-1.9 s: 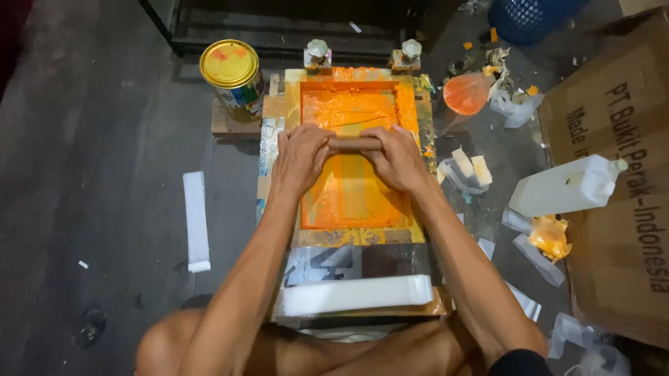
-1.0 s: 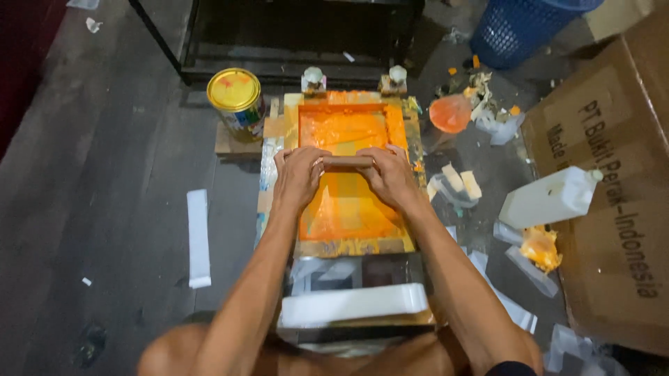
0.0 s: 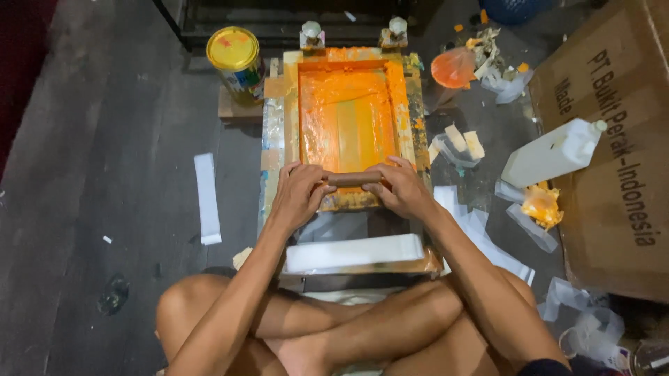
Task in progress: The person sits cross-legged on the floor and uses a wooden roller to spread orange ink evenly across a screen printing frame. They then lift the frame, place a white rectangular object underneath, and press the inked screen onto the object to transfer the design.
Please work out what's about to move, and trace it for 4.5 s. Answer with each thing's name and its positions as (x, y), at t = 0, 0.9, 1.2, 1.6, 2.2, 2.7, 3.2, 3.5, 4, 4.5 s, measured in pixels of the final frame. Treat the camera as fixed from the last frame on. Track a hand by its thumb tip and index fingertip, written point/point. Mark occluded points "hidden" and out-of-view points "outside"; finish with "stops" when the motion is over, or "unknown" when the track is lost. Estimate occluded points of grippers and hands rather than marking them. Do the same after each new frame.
wooden squeegee: (352, 180) (349, 161) (352, 179) (351, 152) (347, 140) (352, 179) (346, 111) (346, 123) (351, 179) (348, 126)
left hand: (330, 185)/(329, 184) (321, 164)/(327, 158) (328, 187)/(328, 181) (326, 158)/(330, 154) (321, 146)/(329, 138) (331, 189)/(328, 185) (322, 117)/(328, 112) (323, 130)/(325, 128) (328, 187)/(329, 184) (324, 135)/(327, 133)
right hand: (365, 185)/(360, 178) (359, 165)/(359, 158) (365, 186)/(365, 180) (365, 154)/(360, 152) (361, 145)/(357, 139) (367, 186)/(368, 181) (364, 113)/(357, 111) (358, 129)/(359, 126) (363, 186)/(362, 181) (360, 134)/(363, 130)

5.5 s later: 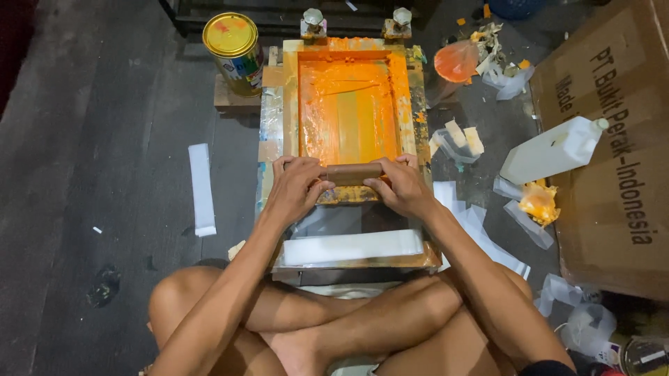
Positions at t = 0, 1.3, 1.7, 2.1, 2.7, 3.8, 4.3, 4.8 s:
wooden squeegee: (351, 173) (352, 172) (348, 115) (346, 108) (353, 172) (353, 164) (349, 110) (348, 119)
left hand: (330, 183)/(330, 178) (329, 180)/(328, 177) (324, 121)/(328, 116) (323, 116)/(326, 113) (329, 179)/(331, 175) (326, 172)/(329, 168) (321, 116)/(329, 109) (320, 125)/(327, 120)
right hand: (369, 182)/(371, 175) (367, 181)/(372, 174) (362, 122)/(362, 117) (363, 116)/(363, 110) (369, 177)/(367, 172) (367, 169)/(363, 165) (365, 112)/(360, 111) (366, 125)/(360, 122)

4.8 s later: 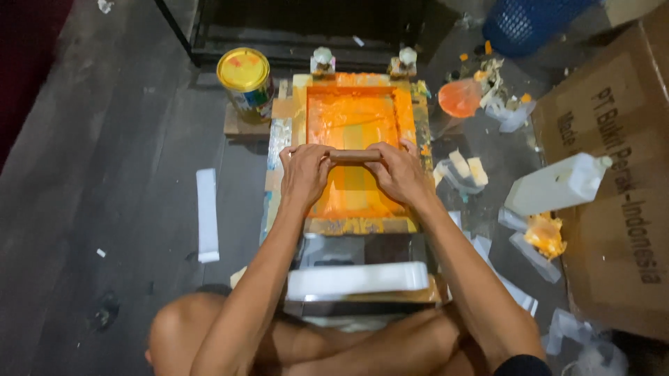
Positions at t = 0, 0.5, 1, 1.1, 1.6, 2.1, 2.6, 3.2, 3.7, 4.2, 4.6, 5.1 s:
wooden squeegee: (354, 156) (359, 203) (353, 134) (353, 134) (358, 193) (358, 179) (354, 136) (357, 202) (354, 146) (352, 151) (355, 200) (355, 137)
left hand: (327, 161)/(334, 156) (331, 211)/(336, 207) (327, 140)/(334, 136) (327, 139)/(334, 136) (330, 199)/(336, 193) (332, 184)/(336, 180) (328, 143)/(334, 139) (331, 209)/(333, 207) (328, 152)/(335, 148) (325, 156)/(331, 154) (330, 208)/(333, 203) (328, 142)/(335, 137)
right hand: (371, 162)/(366, 160) (372, 210)/(372, 205) (367, 140)/(365, 136) (369, 141)/(366, 137) (373, 197)/(368, 196) (371, 183)/(366, 179) (371, 141)/(366, 138) (374, 208)/(372, 206) (370, 150)/(366, 150) (369, 156)/(364, 155) (373, 207)/(372, 202) (371, 142)/(365, 136)

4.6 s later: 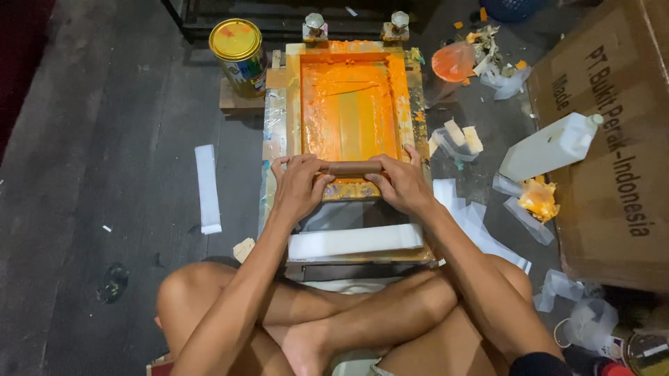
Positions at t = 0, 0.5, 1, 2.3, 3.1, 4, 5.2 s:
wooden squeegee: (351, 168) (349, 106) (349, 131) (348, 117) (366, 153) (402, 143) (403, 133)
wooden printing screen frame with orange ink: (349, 119) (349, 119) (349, 119) (349, 119) (349, 119) (348, 118) (351, 73)
left hand: (327, 177)/(329, 172) (323, 113)/(329, 108) (322, 139)/(327, 139) (323, 125)/(326, 122) (338, 153)/(344, 144) (321, 207)/(287, 154) (297, 107)/(249, 66)
right hand: (368, 174)/(367, 169) (365, 110)/(359, 104) (365, 133)/(360, 132) (366, 121)/(363, 121) (370, 158)/(369, 146) (406, 146)/(420, 151) (355, 194)/(352, 190)

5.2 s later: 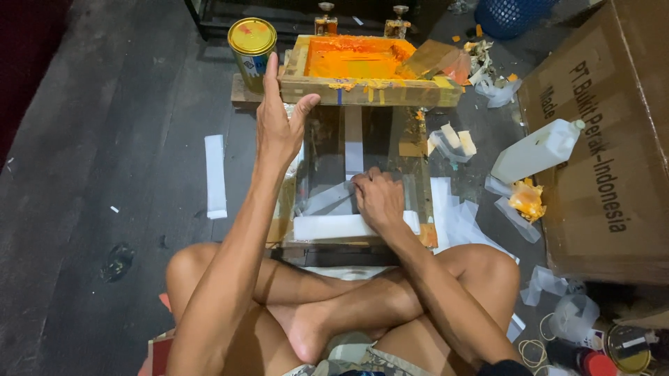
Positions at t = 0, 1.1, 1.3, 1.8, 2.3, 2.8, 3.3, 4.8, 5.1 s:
wooden printing screen frame with orange ink: (363, 69) (359, 95) (355, 108) stops
translucent white strip: (354, 142) (382, 189) (383, 187) (352, 159) (182, 109) (230, 171) (228, 173) (217, 175) (217, 175)
left hand: (314, 95)/(272, 56) (326, 159)/(283, 99) (322, 186)/(291, 131) (297, 182)/(281, 146) (183, 167)/(196, 167) (219, 189)/(222, 189) (224, 189)/(224, 189) (242, 164)/(246, 155) (337, 240)/(338, 212)
right hand: (357, 186)/(355, 182) (425, 175)/(415, 180) (449, 166)/(443, 161) (379, 137)/(383, 121) (214, 149)/(231, 121) (247, 197)/(248, 191) (245, 201)/(245, 200) (280, 183)/(278, 172) (361, 224)/(356, 206)

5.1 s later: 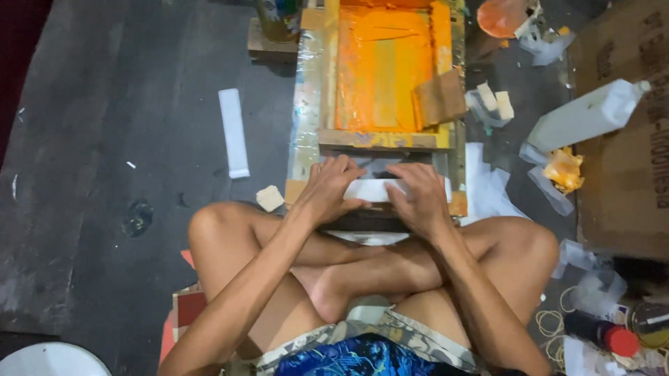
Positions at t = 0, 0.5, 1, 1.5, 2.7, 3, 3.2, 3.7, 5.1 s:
wooden printing screen frame with orange ink: (385, 67) (385, 67) (385, 67) (385, 67) (385, 66) (384, 67) (389, 57) (406, 16) (405, 11)
translucent white strip: (374, 190) (374, 190) (374, 189) (374, 187) (403, 178) (408, 167) (416, 153) (390, 115) (384, 101)
left hand: (362, 205)/(363, 176) (366, 203)/(367, 179) (355, 188)/(353, 184) (359, 178)/(353, 180) (337, 152)/(315, 123) (331, 147)/(317, 127) (331, 128)/(318, 111) (334, 48)/(310, 20) (334, 31)/(314, 5)
right hand: (388, 189)/(385, 170) (396, 203)/(392, 179) (385, 197)/(387, 179) (387, 194)/(387, 176) (469, 171)/(461, 160) (470, 173)/(454, 162) (459, 169)/(450, 154) (393, 162)/(388, 153) (387, 159)/(381, 143)

